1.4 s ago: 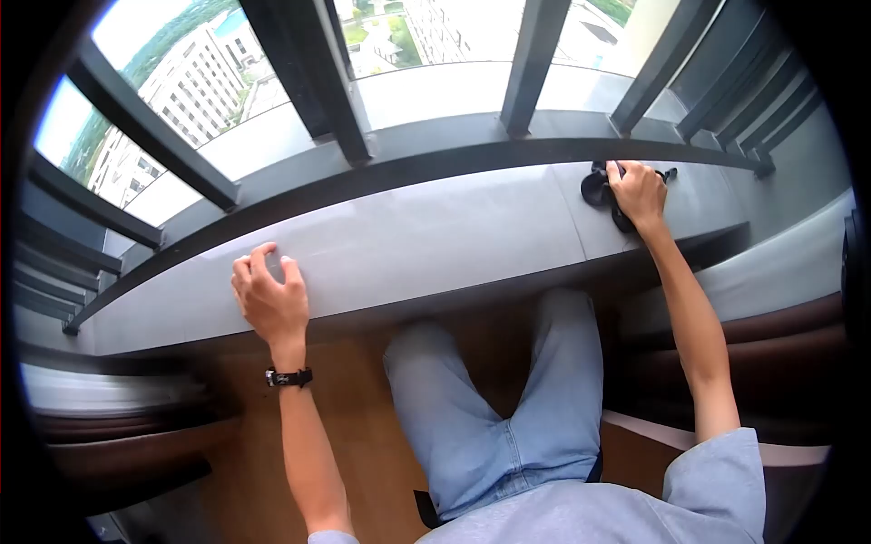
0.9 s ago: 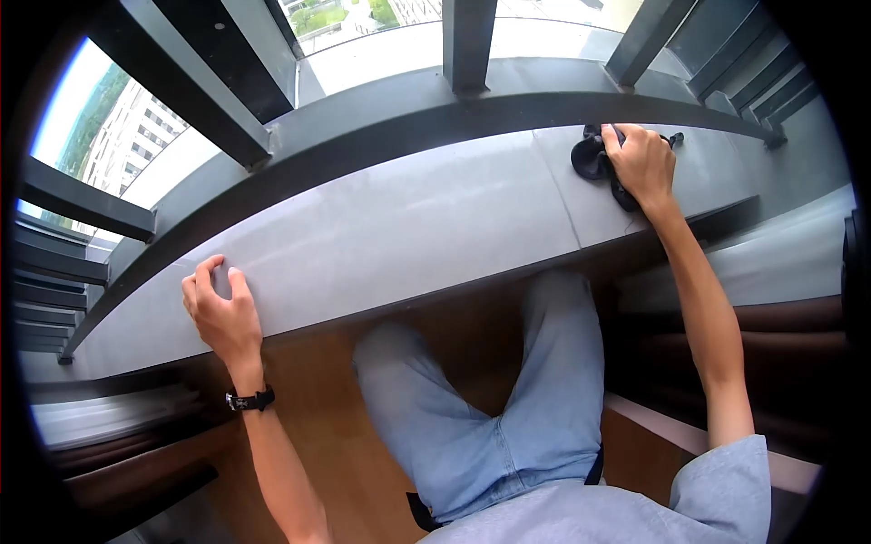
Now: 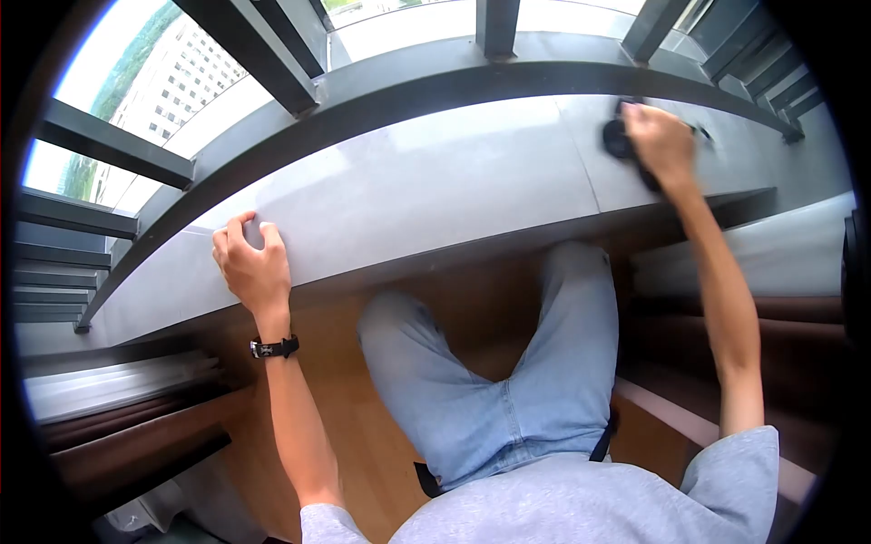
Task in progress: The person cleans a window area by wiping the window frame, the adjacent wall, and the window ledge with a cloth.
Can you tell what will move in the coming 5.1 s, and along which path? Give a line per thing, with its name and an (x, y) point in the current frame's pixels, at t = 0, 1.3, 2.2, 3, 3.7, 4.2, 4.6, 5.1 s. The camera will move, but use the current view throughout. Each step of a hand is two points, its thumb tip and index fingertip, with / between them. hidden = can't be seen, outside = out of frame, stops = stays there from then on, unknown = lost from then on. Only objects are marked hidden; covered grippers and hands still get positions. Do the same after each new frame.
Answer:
black and green cloth: (637, 143) (694, 177) (657, 123) (619, 107) (659, 127) (666, 128) (542, 95) (676, 122)
left hand: (258, 227)/(248, 217) (255, 231)/(246, 218) (250, 228)/(242, 217) (246, 233)/(241, 219) (238, 223)/(232, 209) (258, 221)/(252, 209) (267, 224)/(257, 219) (274, 217)/(260, 208)
right hand: (626, 105)/(635, 121) (689, 147)/(691, 170) (650, 97)/(650, 112) (612, 59)/(613, 60) (659, 104)/(661, 111) (659, 108)/(658, 94) (542, 67)/(514, 56) (666, 90)/(670, 87)

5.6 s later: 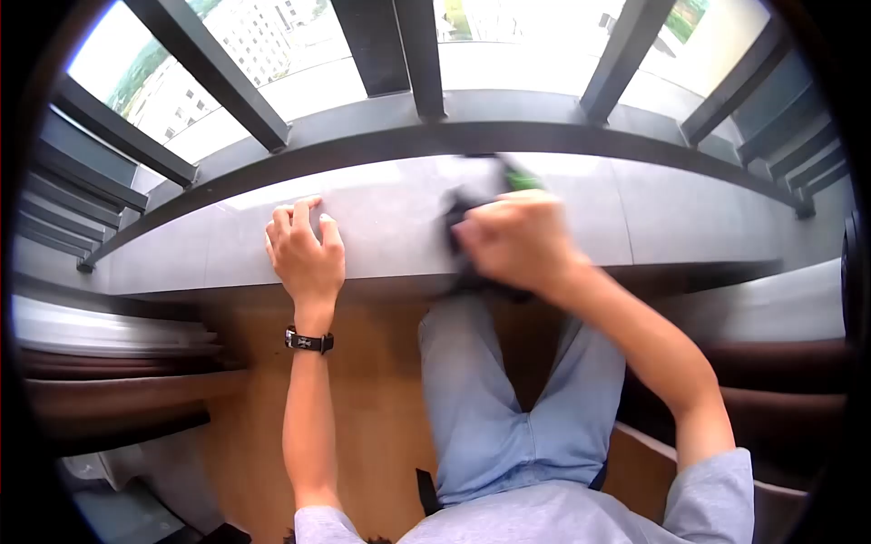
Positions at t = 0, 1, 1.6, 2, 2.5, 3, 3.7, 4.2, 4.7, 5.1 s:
black and green cloth: (485, 231) (423, 205) (424, 202) (483, 190) (452, 185) (419, 177) (407, 218) (427, 178) (400, 198) (395, 208)
right hand: (468, 227)/(492, 237) (397, 166)/(418, 173) (407, 169)/(425, 172) (453, 146)/(471, 155) (422, 143)/(437, 146) (396, 149)/(411, 148) (387, 194)/(402, 188) (406, 155)/(411, 149) (385, 165)/(390, 156) (380, 174)/(386, 173)

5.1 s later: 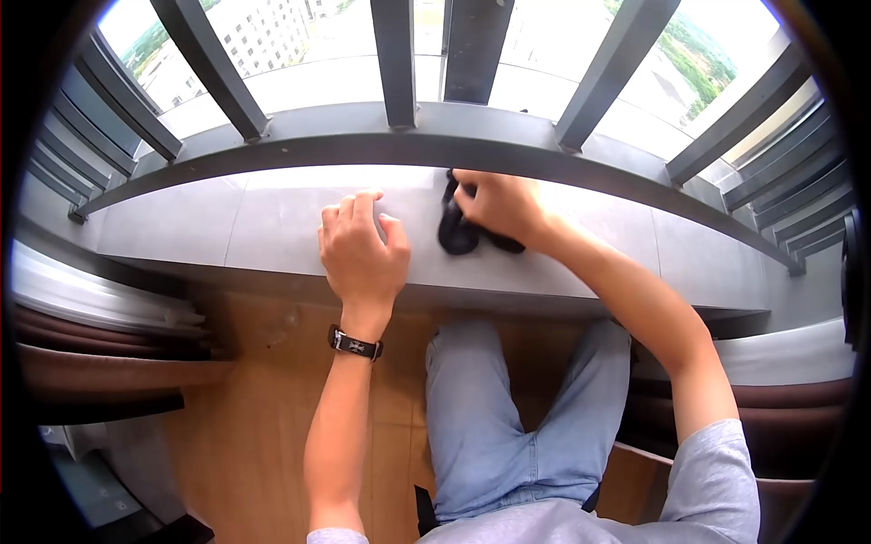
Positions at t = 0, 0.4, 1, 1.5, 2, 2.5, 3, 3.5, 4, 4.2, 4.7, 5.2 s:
black and green cloth: (471, 220) (525, 219) (501, 194) (500, 234) (502, 233) (584, 258) (553, 259) (535, 257) (527, 271) (497, 257) (510, 260) (520, 253)
right hand: (464, 182)/(466, 183) (514, 187)/(521, 171) (474, 164)/(478, 154) (487, 201)/(508, 199) (500, 199)/(516, 201) (569, 226)/(576, 232) (542, 231)/(551, 240) (523, 239)/(533, 244) (504, 268)/(516, 271) (487, 243)/(500, 249) (498, 248)/(509, 253) (518, 223)/(528, 229)

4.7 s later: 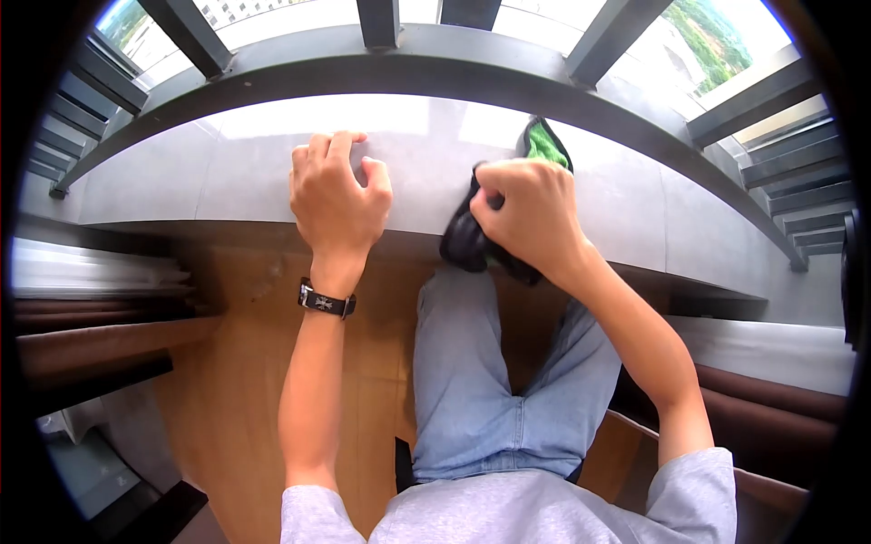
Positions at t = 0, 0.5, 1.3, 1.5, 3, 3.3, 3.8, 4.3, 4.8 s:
black and green cloth: (504, 208) (516, 201) (478, 215) (482, 211) (692, 205) (610, 182) (730, 252) (741, 285) (689, 268)
left hand: (361, 162)/(359, 141) (358, 162)/(357, 139) (357, 162)/(356, 141) (355, 162)/(353, 142) (355, 160)/(361, 140) (535, 217)/(547, 191) (580, 222)/(590, 194) (634, 228)/(640, 219) (624, 222)/(631, 217)
right hand: (491, 193)/(504, 200) (516, 168)/(526, 176) (455, 202)/(467, 208) (466, 199)/(476, 205) (688, 172)/(691, 180) (619, 160)/(618, 161) (730, 230)/(726, 239) (746, 266)/(740, 275) (691, 256)/(686, 264)

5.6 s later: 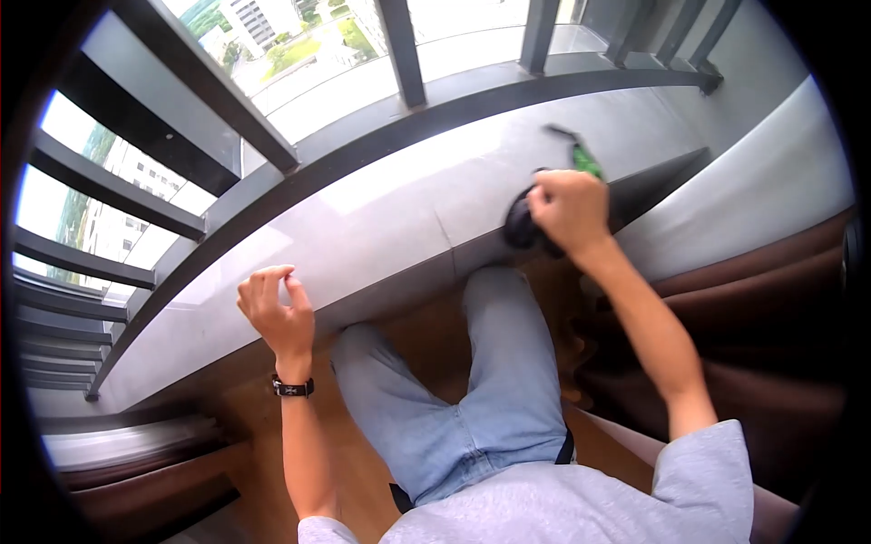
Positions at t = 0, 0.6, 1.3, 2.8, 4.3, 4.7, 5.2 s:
black and green cloth: (550, 207) (508, 218) (454, 232) (640, 148) (675, 133) (432, 85) (500, 79)
left hand: (292, 278)/(295, 268) (283, 279)/(283, 266) (287, 277)/(284, 263) (382, 248)/(379, 221) (387, 244)/(380, 216) (389, 241)/(380, 215) (293, 265)/(285, 250)
right hand: (527, 193)/(535, 198) (486, 210)/(496, 215) (428, 230)/(437, 234) (625, 125)/(635, 138) (628, 108)/(642, 96) (396, 100)/(403, 72) (477, 114)/(468, 82)

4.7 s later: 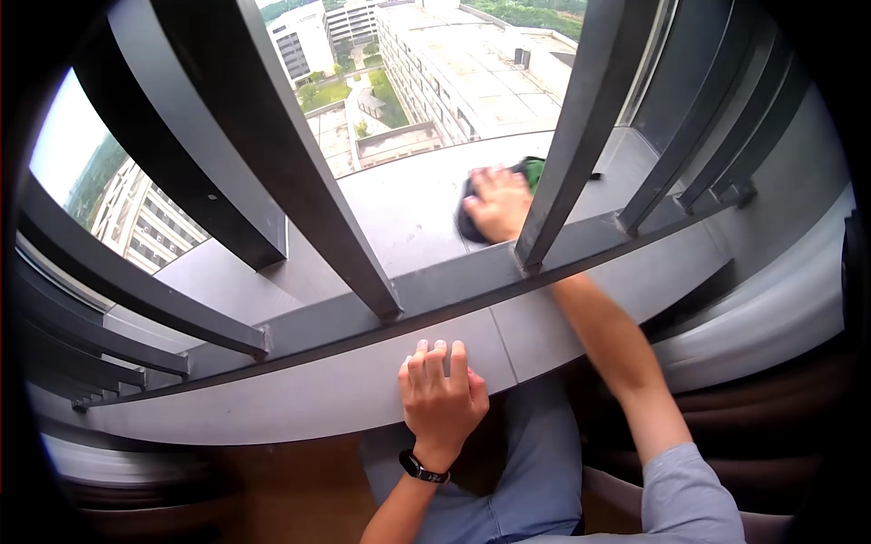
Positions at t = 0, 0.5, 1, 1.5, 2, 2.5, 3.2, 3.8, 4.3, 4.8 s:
black and green cloth: (506, 196) (573, 201) (349, 231) (590, 209) (471, 199) (601, 260) (364, 250) (583, 196) (411, 267) (606, 194)
left hand: (461, 371)/(457, 345) (355, 379)/(347, 363) (350, 379)/(336, 356) (351, 381)/(338, 363) (352, 377)/(344, 361) (353, 380)/(345, 364) (349, 379)/(339, 362) (354, 377)/(338, 349) (350, 376)/(331, 349) (355, 377)/(339, 351)
right hand: (468, 206)/(477, 174) (546, 235)/(542, 199) (315, 274)/(313, 236) (578, 235)/(573, 210) (425, 225)/(433, 200) (595, 240)/(596, 220) (338, 297)/(327, 267) (571, 205)/(582, 189) (409, 287)/(393, 248) (596, 207)/(600, 190)

